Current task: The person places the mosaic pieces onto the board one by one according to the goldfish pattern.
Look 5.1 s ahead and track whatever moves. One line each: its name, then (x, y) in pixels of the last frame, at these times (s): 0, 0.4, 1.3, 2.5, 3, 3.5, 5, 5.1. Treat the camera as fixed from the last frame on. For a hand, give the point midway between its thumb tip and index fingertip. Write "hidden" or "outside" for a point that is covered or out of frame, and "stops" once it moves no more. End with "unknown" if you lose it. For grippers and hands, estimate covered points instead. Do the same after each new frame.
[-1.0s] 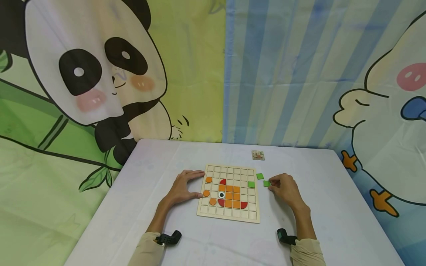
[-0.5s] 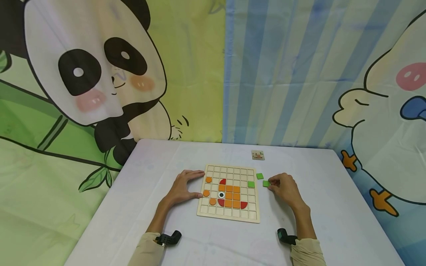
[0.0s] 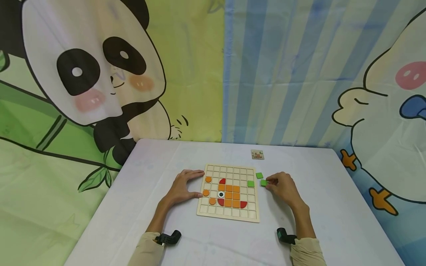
green square mosaic tile: (264, 183) (262, 182) (255, 183) (244, 183) stops
right hand: (265, 184) (263, 184) (256, 185) (244, 185) (243, 185) (246, 183) (261, 177) (261, 177)

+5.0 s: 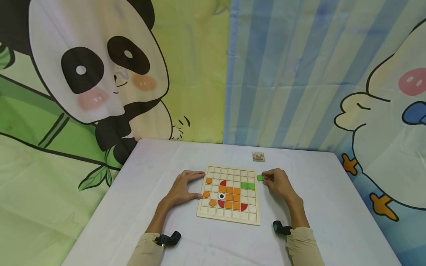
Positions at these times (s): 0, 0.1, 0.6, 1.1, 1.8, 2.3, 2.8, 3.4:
green square mosaic tile: (260, 177) (260, 178) (260, 180) (260, 179) (256, 178) (250, 179) (246, 178) (244, 178)
right hand: (262, 179) (262, 179) (262, 181) (262, 181) (258, 180) (251, 180) (247, 180) (245, 180)

